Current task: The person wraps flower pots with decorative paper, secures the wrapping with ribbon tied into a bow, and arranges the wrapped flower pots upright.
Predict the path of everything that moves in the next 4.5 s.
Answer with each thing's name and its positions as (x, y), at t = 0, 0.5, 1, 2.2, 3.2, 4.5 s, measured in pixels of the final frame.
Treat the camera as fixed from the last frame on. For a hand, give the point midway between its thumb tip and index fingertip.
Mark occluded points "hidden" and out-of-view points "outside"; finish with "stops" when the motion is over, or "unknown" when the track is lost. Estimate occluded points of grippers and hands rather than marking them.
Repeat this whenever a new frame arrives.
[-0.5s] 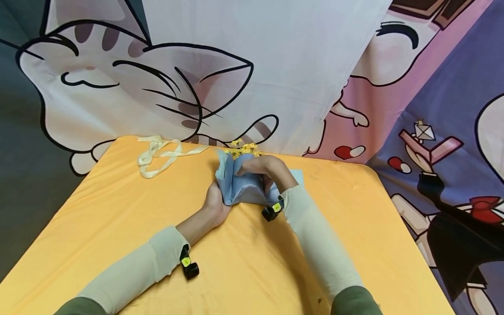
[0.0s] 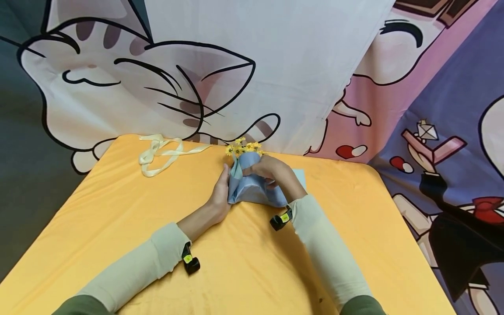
blue wrapping paper: (254, 186) (254, 184) (255, 185) (257, 188) (267, 179) (258, 175)
left hand: (230, 163) (237, 161) (247, 165) (258, 165) stops
right hand: (251, 166) (255, 171) (258, 172) (257, 167) (291, 180) (274, 169)

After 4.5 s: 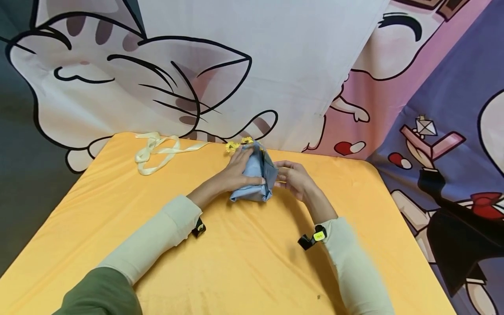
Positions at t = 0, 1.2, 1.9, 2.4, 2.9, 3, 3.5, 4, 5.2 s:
pot of yellow flowers: (239, 144) (239, 144) (239, 142) (235, 146) (233, 146) (233, 146) (231, 148) stops
left hand: (258, 164) (251, 170) (245, 167) (241, 178) (240, 174) (240, 174) (235, 175) (242, 178) (240, 177)
right hand: (271, 166) (254, 170) (251, 172) (249, 171) (249, 171) (249, 170) (247, 170) (249, 170) (248, 176)

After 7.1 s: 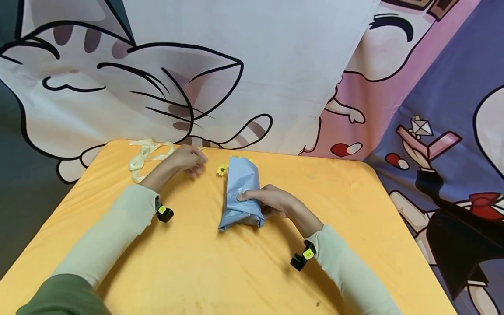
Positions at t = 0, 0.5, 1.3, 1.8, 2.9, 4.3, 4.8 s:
cream ribbon: (147, 155) (156, 158) (171, 162) (173, 163) (176, 163) (257, 162) (257, 162)
right hand: (242, 204) (242, 204) (243, 203) (241, 203) (269, 165) (350, 177) (347, 175)

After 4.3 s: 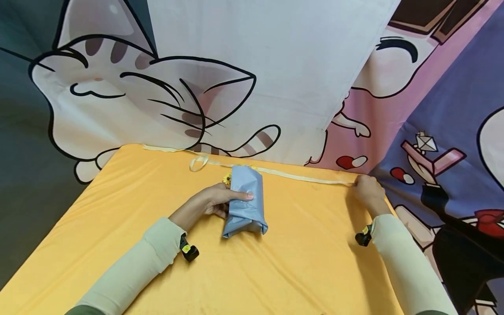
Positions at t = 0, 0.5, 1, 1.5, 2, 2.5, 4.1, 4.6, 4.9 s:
pot of yellow flowers: (228, 179) (228, 179) (228, 179) (229, 179) (231, 175) (239, 168) (237, 169) (230, 174) (228, 177)
cream ribbon: (264, 170) (264, 170) (264, 170) (264, 170) (264, 170) (269, 170) hidden (270, 182) (270, 182)
left hand: (245, 202) (245, 201) (245, 201) (244, 199) (247, 194) (220, 165) unknown
right hand: (356, 188) (352, 185) (264, 201) (246, 207) stops

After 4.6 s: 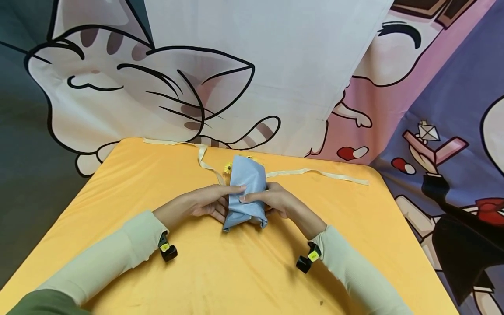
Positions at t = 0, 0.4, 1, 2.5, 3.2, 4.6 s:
blue wrapping paper: (247, 192) (247, 192) (245, 193) (245, 193) (250, 182) (250, 181)
pot of yellow flowers: (230, 166) (228, 170) (227, 171) (227, 172) (231, 158) (253, 149)
cream ribbon: (271, 174) (271, 174) hidden (297, 181) (296, 182) (224, 188)
left hand: (240, 197) (241, 198) (242, 197) (242, 197) (245, 189) (223, 170)

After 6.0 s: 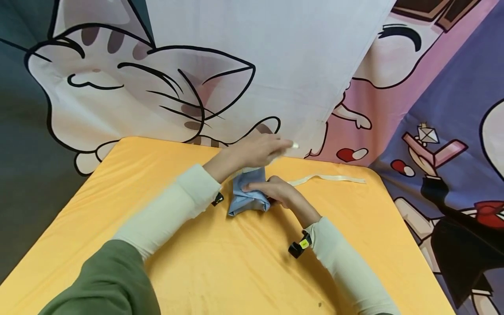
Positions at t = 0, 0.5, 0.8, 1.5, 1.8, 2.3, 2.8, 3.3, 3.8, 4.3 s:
pot of yellow flowers: hidden (251, 148) (232, 160) (231, 161) stops
cream ribbon: (250, 170) (260, 172) (253, 173) (253, 173) (254, 173) (266, 175) (274, 172) (277, 181) stops
left hand: (288, 150) (247, 174) (239, 192) (247, 187) stops
right hand: (250, 192) (250, 193) (250, 191) (250, 190) (263, 195) (287, 187) (320, 173) (337, 191) (339, 192) (343, 178)

